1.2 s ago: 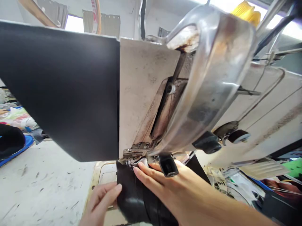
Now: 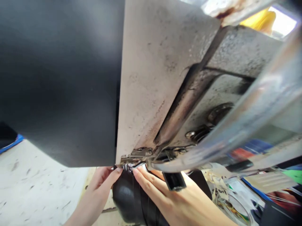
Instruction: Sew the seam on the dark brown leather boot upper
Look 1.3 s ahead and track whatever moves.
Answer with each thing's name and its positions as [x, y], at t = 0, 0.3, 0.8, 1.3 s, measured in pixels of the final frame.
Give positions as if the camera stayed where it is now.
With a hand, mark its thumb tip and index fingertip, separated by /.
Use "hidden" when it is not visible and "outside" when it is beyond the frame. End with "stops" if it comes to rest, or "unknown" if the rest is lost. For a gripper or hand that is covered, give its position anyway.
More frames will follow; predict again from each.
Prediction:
left hand: [120, 166]/[118, 170] [122, 166]/[120, 169] [126, 164]/[124, 167] [121, 165]/[121, 166]
right hand: [146, 199]/[135, 173] [151, 217]/[134, 172] [150, 223]/[130, 176] [147, 220]/[134, 169]

